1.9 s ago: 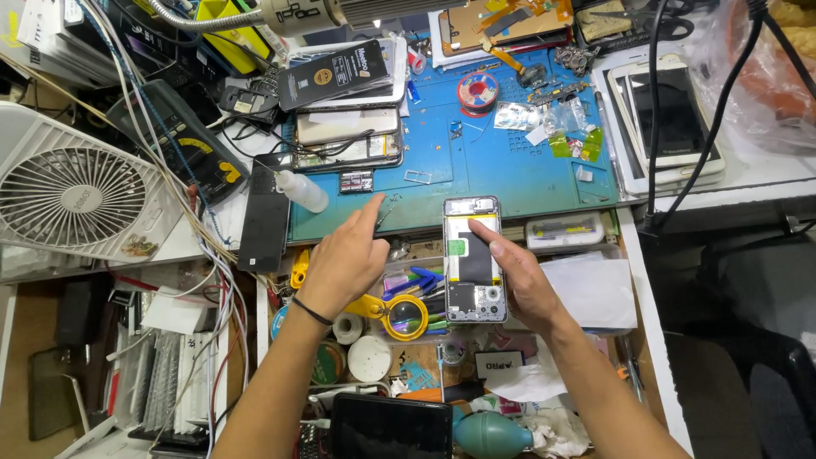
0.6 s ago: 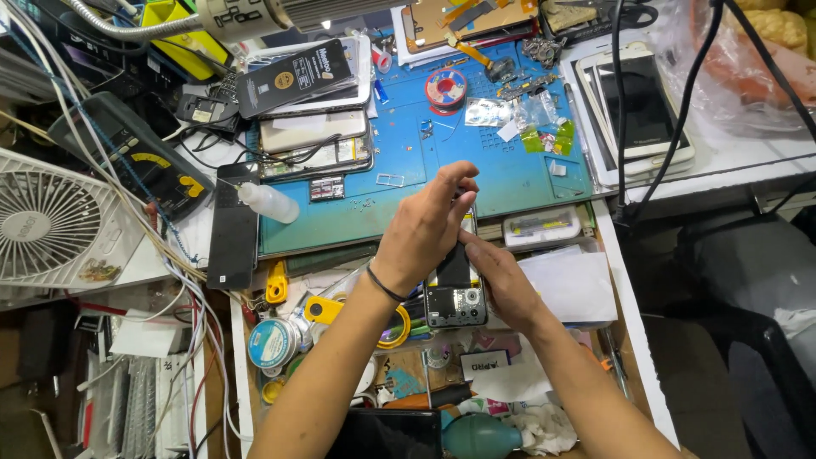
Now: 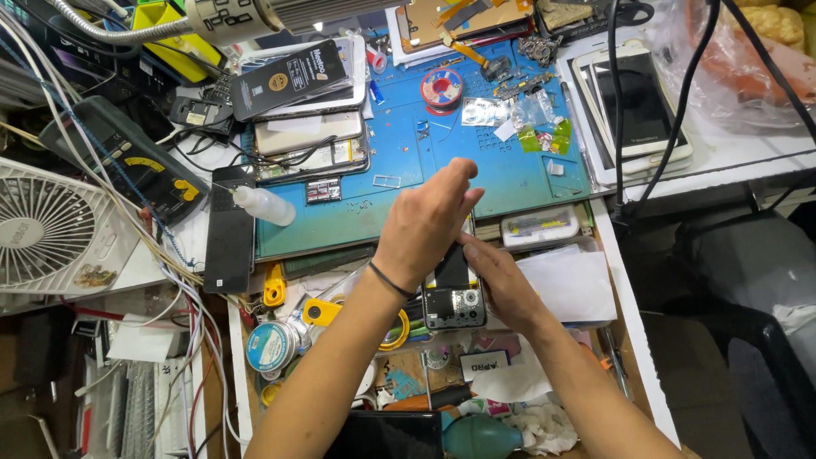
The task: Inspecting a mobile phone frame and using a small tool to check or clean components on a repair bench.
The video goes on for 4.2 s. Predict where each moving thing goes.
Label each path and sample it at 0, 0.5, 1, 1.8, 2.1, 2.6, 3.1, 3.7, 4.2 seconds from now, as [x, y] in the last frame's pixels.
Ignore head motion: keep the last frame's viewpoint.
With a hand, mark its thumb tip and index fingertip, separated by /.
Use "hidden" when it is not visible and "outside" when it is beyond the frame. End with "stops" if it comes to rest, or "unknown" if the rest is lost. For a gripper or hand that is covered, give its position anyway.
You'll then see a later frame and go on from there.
left hand: [480, 191]/[472, 176] [516, 193]/[481, 177] [507, 195]/[475, 171] [497, 186]/[475, 166] [497, 185]/[470, 162] [475, 190]/[484, 170] [473, 195]/[482, 177] [501, 194]/[472, 179] [475, 194]/[479, 179]

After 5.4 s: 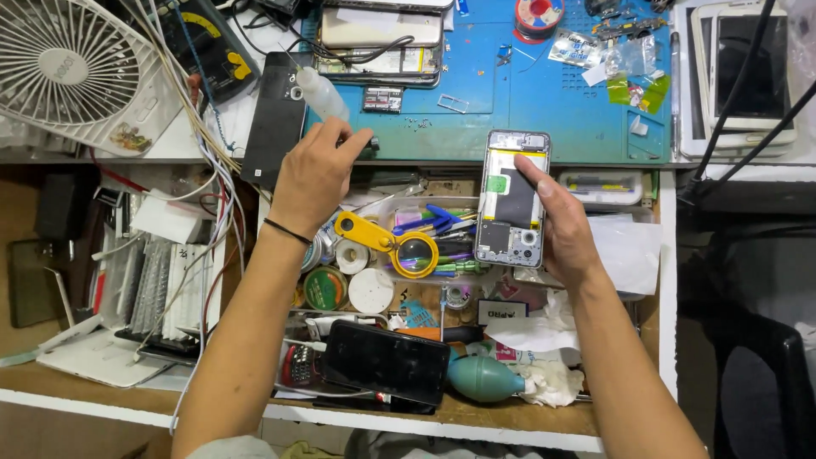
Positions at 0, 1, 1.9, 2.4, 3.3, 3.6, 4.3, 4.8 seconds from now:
opened smartphone frame: [514, 198] [532, 190] [552, 181] [550, 181] [551, 181] [547, 181] [516, 198] [521, 198]
small black screwdriver: [363, 143] [369, 144] [343, 141] stops
metal tweezers: [376, 198] [376, 198] [376, 198] [376, 198] [376, 198] [430, 186] [348, 153] [475, 152]
left hand: [344, 153]/[365, 137] [352, 147]/[368, 136] [455, 220]/[454, 215] [453, 216]/[449, 214] [470, 223]/[479, 213] [450, 193]/[454, 170] [399, 138]/[418, 114] [532, 147]/[538, 136]
right hand: [545, 183]/[525, 155] [564, 178]/[543, 149] [594, 176]/[570, 142] [589, 174]/[566, 141] [594, 175]/[570, 142] [589, 177]/[564, 143] [537, 189]/[520, 159] [537, 188]/[520, 158]

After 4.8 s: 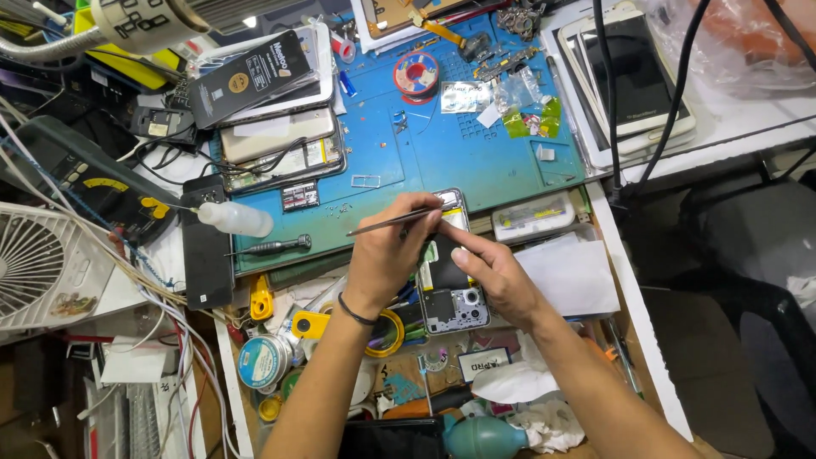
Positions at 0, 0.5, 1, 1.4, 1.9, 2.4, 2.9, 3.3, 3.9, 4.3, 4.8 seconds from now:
metal tweezers: [398, 221] [412, 213] [410, 211] [418, 229] [422, 225] [426, 230] [428, 227] [427, 221] [428, 223] [424, 224] [432, 217]
left hand: [438, 214]/[438, 203] [443, 213]/[443, 205] [441, 212]/[442, 207] [445, 220]/[450, 217] stops

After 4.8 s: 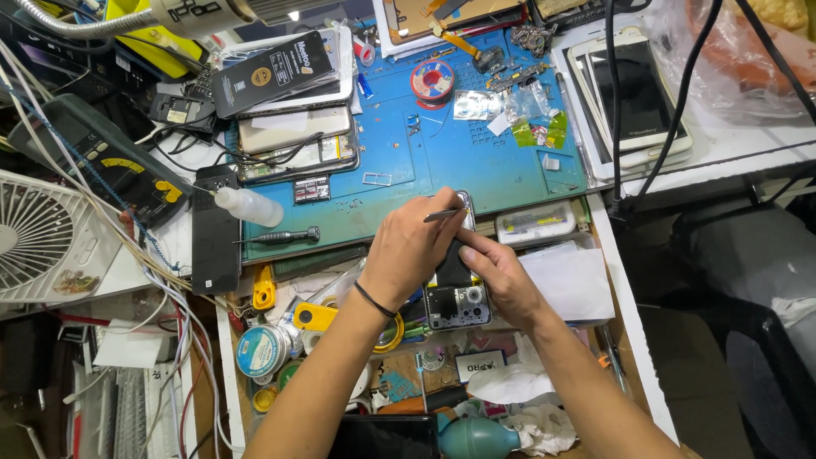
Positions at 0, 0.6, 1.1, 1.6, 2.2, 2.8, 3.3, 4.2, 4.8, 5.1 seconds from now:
opened smartphone frame: [454, 259] [454, 259] [456, 261] [456, 260] [456, 259] [454, 260] [454, 260] [477, 238] [477, 240] [482, 235]
metal tweezers: [441, 215] [448, 227] [437, 233] [443, 214] [443, 209] [445, 228] [434, 229] [340, 275] [337, 285] [337, 285]
left hand: [461, 216]/[455, 214] [461, 218]/[458, 220] [459, 218]/[456, 223] [460, 215]/[454, 213] [462, 214]/[455, 211] [459, 220]/[457, 223] [458, 214]/[455, 221] [335, 309]/[336, 289] [346, 326]/[349, 314] [356, 328]/[364, 317]
right hand: [467, 244]/[443, 224] [464, 243]/[440, 224] [464, 245]/[442, 223] [467, 244]/[445, 221] [467, 245]/[445, 225] [462, 246]/[440, 224] [467, 244]/[445, 219] [510, 233]/[482, 195] [503, 239]/[484, 198] [510, 237]/[492, 196]

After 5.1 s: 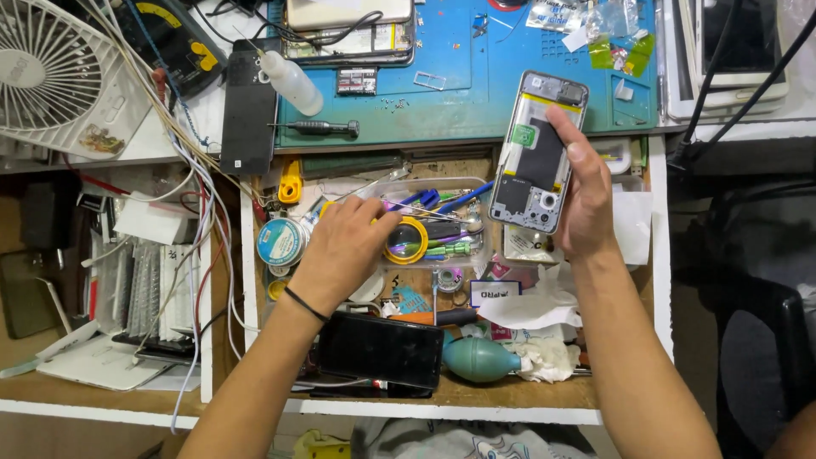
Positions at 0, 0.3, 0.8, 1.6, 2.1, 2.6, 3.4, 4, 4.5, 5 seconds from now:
opened smartphone frame: [538, 152] [543, 150] [513, 166] [532, 156] [539, 151] [519, 159] [512, 168] stops
yellow folding magnifier: [389, 236] [389, 236] [389, 236] [365, 232] [361, 235] [363, 238] [366, 247] [352, 280] [345, 278] [345, 278]
left hand: [381, 235]/[392, 225] [382, 234]/[394, 222] [363, 237]/[373, 224] [352, 256]/[355, 230] [351, 261]/[350, 234] [355, 261]/[352, 237] [353, 261]/[357, 241] [351, 277]/[360, 255] [411, 235]/[414, 223] [411, 238]/[408, 228]
right hand: [573, 152]/[555, 113] [578, 150]/[562, 111] [538, 166]/[521, 124] [569, 155]/[551, 114] [637, 156]/[555, 110] [619, 157]/[532, 119] [605, 154]/[519, 127] [596, 155]/[513, 131] [609, 152]/[523, 125] [603, 153]/[521, 128]

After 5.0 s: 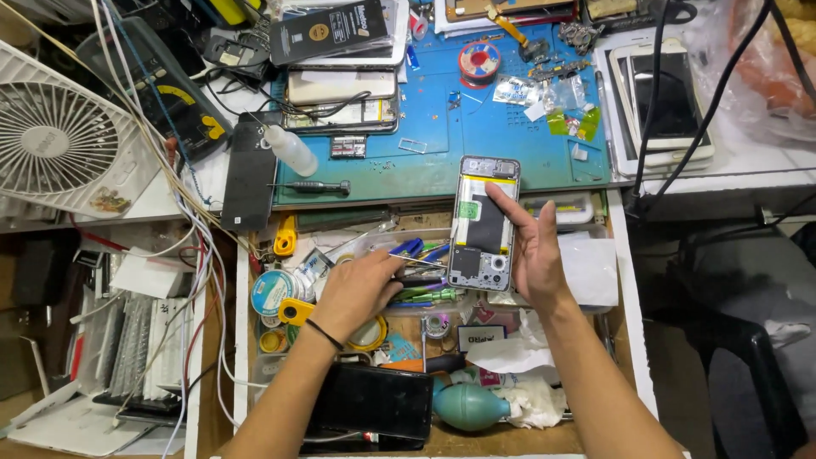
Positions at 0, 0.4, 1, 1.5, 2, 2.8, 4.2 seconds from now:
opened smartphone frame: [485, 223] [482, 224] [476, 229] [470, 233] [468, 235] [466, 236] [497, 212]
flat black pry tool: [418, 273] [370, 244] [366, 238] [348, 227] [348, 226] [348, 227] [396, 261]
left hand: [398, 287]/[395, 277] [371, 258]/[369, 252] [366, 251]/[364, 242] [349, 240]/[349, 231] [352, 240]/[350, 229] [351, 239]/[350, 227] [377, 270]/[388, 255]
right hand: [562, 208]/[493, 186] [554, 210]/[484, 189] [548, 213]/[480, 194] [537, 212]/[476, 198] [531, 214]/[466, 206] [531, 215]/[459, 212] [574, 206]/[501, 182]

